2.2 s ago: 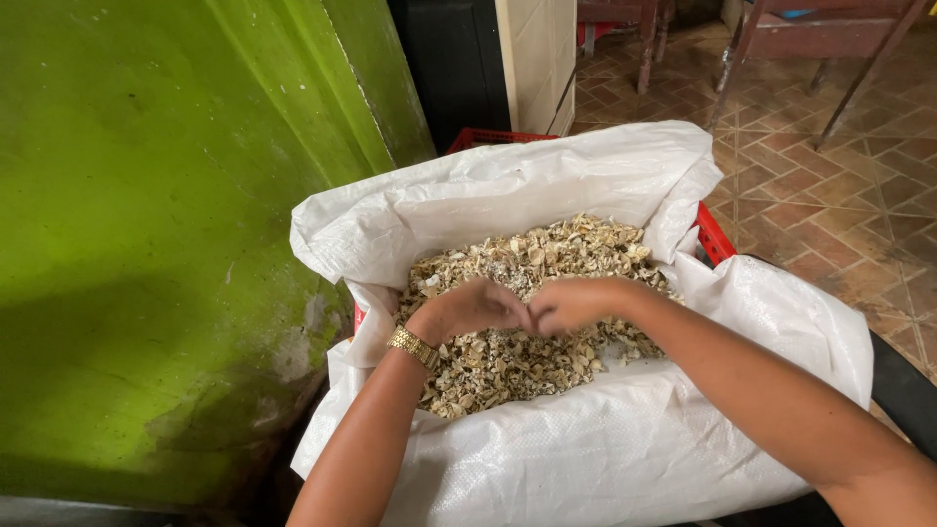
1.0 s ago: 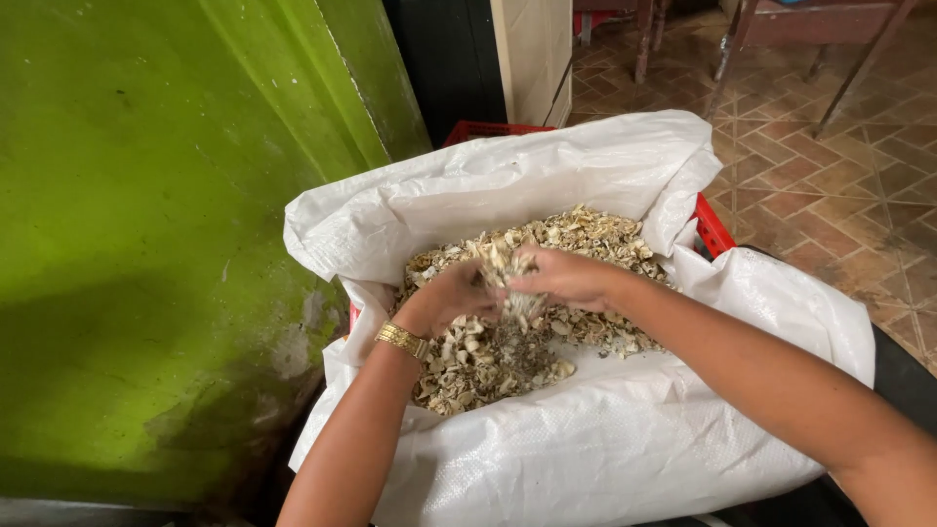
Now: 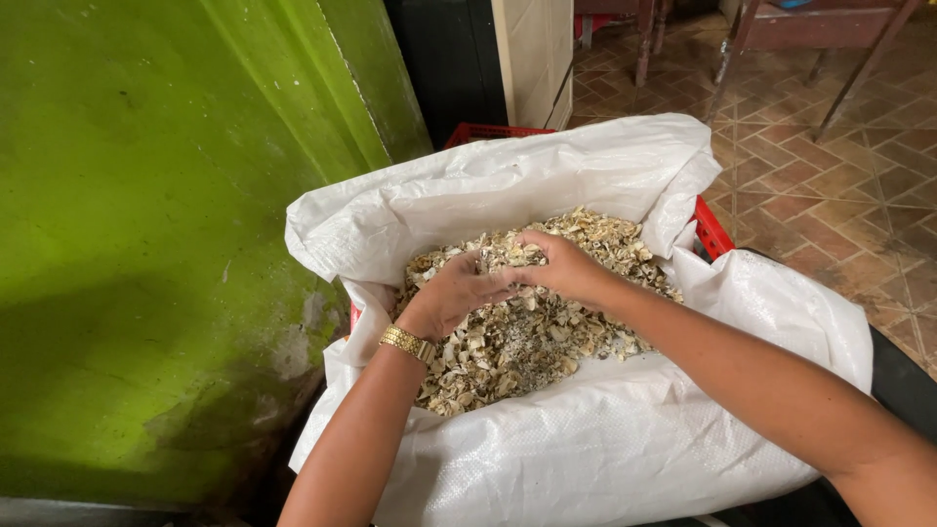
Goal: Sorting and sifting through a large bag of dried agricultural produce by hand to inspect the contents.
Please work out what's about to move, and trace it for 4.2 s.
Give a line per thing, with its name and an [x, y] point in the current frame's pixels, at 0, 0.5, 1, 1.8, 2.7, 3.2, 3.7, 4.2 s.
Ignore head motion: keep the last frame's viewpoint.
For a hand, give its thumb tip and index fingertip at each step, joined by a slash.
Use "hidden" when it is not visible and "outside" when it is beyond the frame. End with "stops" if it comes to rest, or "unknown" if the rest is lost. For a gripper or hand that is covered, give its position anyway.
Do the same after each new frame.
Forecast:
left hand: [515, 257]/[487, 256] [499, 257]/[477, 257] [502, 248]/[496, 253] [501, 252]/[499, 267] [517, 258]/[509, 278] [517, 268]/[505, 257] [483, 246]/[493, 263] [502, 252]/[501, 267]
right hand: [507, 273]/[515, 243] [507, 252]/[522, 239] [525, 252]/[516, 256] [523, 242]/[528, 243] [519, 235]/[526, 280] [522, 231]/[518, 272] [517, 284]/[502, 265] [517, 269]/[515, 282]

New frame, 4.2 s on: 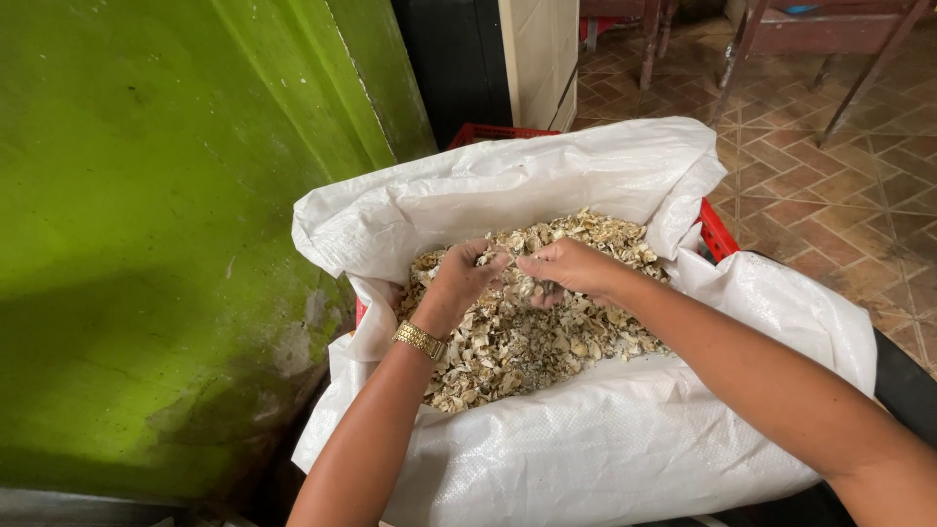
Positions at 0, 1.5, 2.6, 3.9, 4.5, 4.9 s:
left hand: [508, 250]/[506, 265] [458, 206]/[494, 245] [474, 214]/[527, 249] [490, 252]/[492, 264] [476, 332]/[465, 341] [485, 332]/[471, 344]
right hand: [522, 267]/[520, 280] [514, 262]/[513, 254] [506, 262]/[520, 270] [509, 385]/[502, 394] [539, 305]/[531, 292] [532, 319]/[567, 315]

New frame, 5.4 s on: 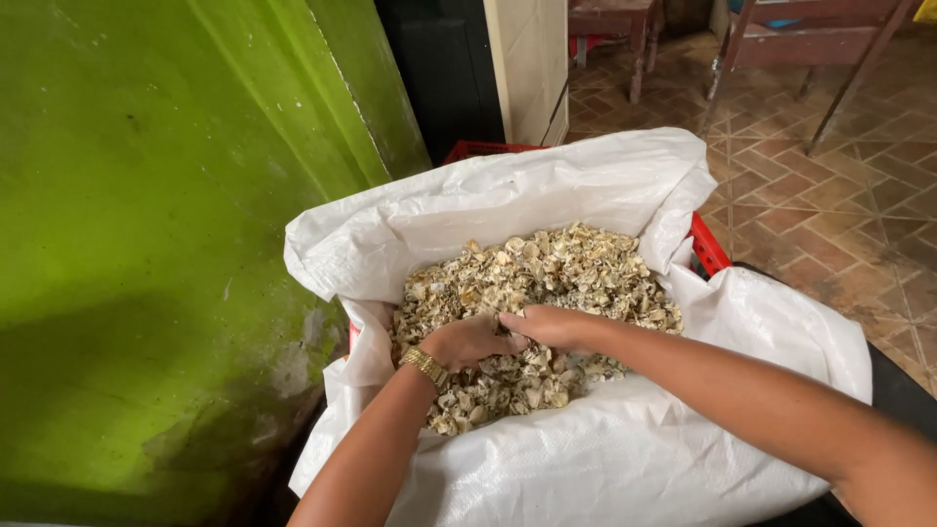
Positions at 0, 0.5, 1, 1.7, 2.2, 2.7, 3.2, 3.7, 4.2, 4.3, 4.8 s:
left hand: [524, 337]/[499, 361] [482, 285]/[482, 301] [513, 292]/[513, 305] [496, 279]/[485, 266] [503, 285]/[503, 276] [492, 285]/[477, 267] [500, 275]/[497, 298] [490, 288]/[492, 289] [495, 341]/[498, 337] [499, 347]/[496, 344] [499, 327]/[486, 336]
right hand: [495, 314]/[522, 317] [502, 284]/[509, 253] [509, 257]/[547, 286] [526, 254]/[516, 258] [521, 256]/[515, 271] [532, 273]/[526, 254] [514, 260]/[520, 269] [531, 263]/[522, 274] [536, 272]/[525, 258] [533, 272]/[525, 259] [523, 302]/[515, 290]

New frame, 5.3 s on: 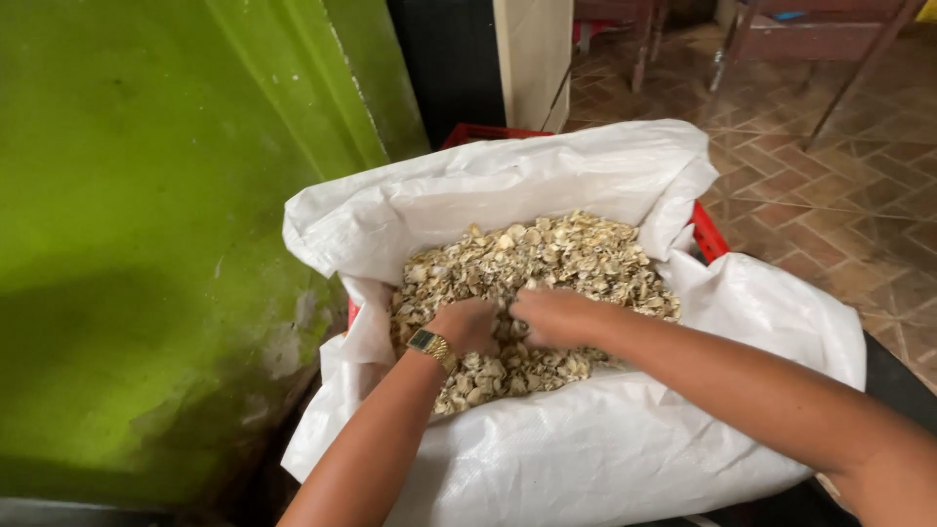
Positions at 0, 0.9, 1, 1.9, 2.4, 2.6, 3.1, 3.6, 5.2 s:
dried beige produce slices: [520, 290] [524, 292] [523, 293] [538, 313] [541, 310] [541, 310] [541, 310] [541, 310] [537, 323]
left hand: [499, 342]/[488, 328] [500, 290]/[502, 257] [495, 288]/[487, 248] [492, 311]/[505, 302] [498, 342]/[514, 316] [504, 357]/[516, 326] [522, 421]/[509, 414] [507, 424]/[509, 418] [482, 311]/[496, 266]
right hand: [532, 343]/[520, 320] [507, 277]/[516, 247] [527, 273]/[518, 245] [563, 222]/[554, 232] [631, 267]/[618, 232] [657, 308]/[647, 269] [647, 404]/[663, 395] [717, 322]/[676, 288] [509, 276]/[542, 269]

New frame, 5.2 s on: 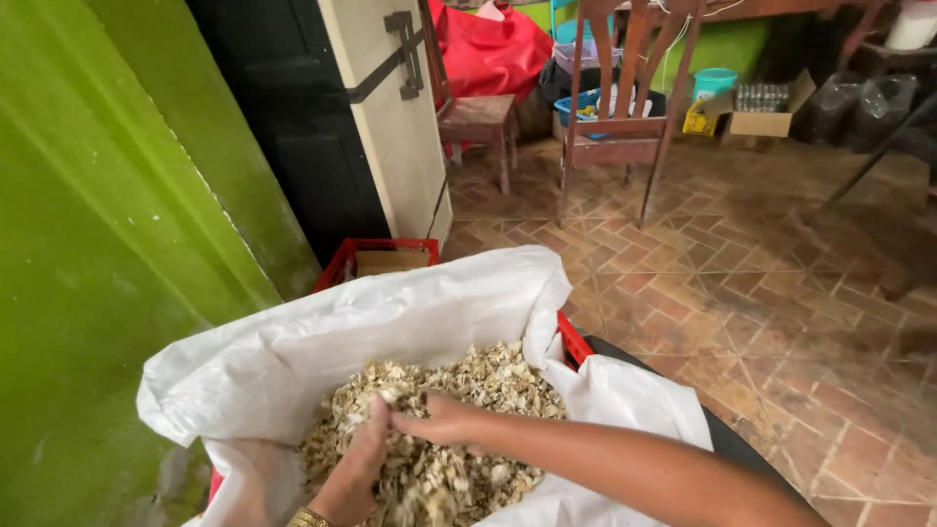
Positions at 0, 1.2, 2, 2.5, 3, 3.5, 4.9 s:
dried beige produce slices: [427, 446] [425, 455] [424, 437] [409, 427] [417, 431] [411, 432] [425, 433]
left hand: [369, 447]/[379, 394] [381, 436]/[337, 449] [398, 409]/[382, 439] [369, 410]/[363, 408] [395, 402]/[362, 413] [360, 410]/[330, 418] [352, 384]/[335, 402]
right hand: [384, 410]/[424, 390] [450, 408]/[466, 383] [407, 392]/[441, 390] [415, 399]/[425, 413] [387, 401]/[442, 366] [432, 409]/[408, 372] [443, 375]/[452, 357]

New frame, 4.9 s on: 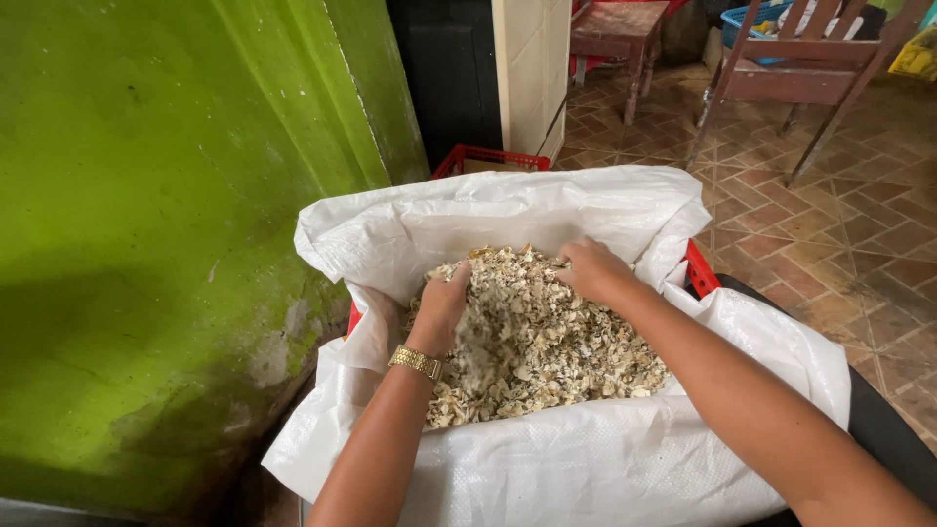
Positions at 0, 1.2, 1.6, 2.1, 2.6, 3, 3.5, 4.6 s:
dried beige produce slices: [524, 325] [512, 314] [508, 312] [509, 315] stops
left hand: [472, 262]/[450, 279] [479, 268]/[483, 294] [464, 245]/[472, 287] [469, 278]/[463, 276] [503, 346]/[465, 362] [508, 307]/[497, 324] [503, 300]/[481, 306] [491, 296]/[461, 288]
right hand: [552, 277]/[562, 263] [529, 306]/[539, 300] [517, 273]/[542, 283] [517, 403]/[503, 383] [558, 334]/[574, 300] [498, 293]/[536, 290] [476, 276]/[507, 260] [496, 272]/[527, 254]

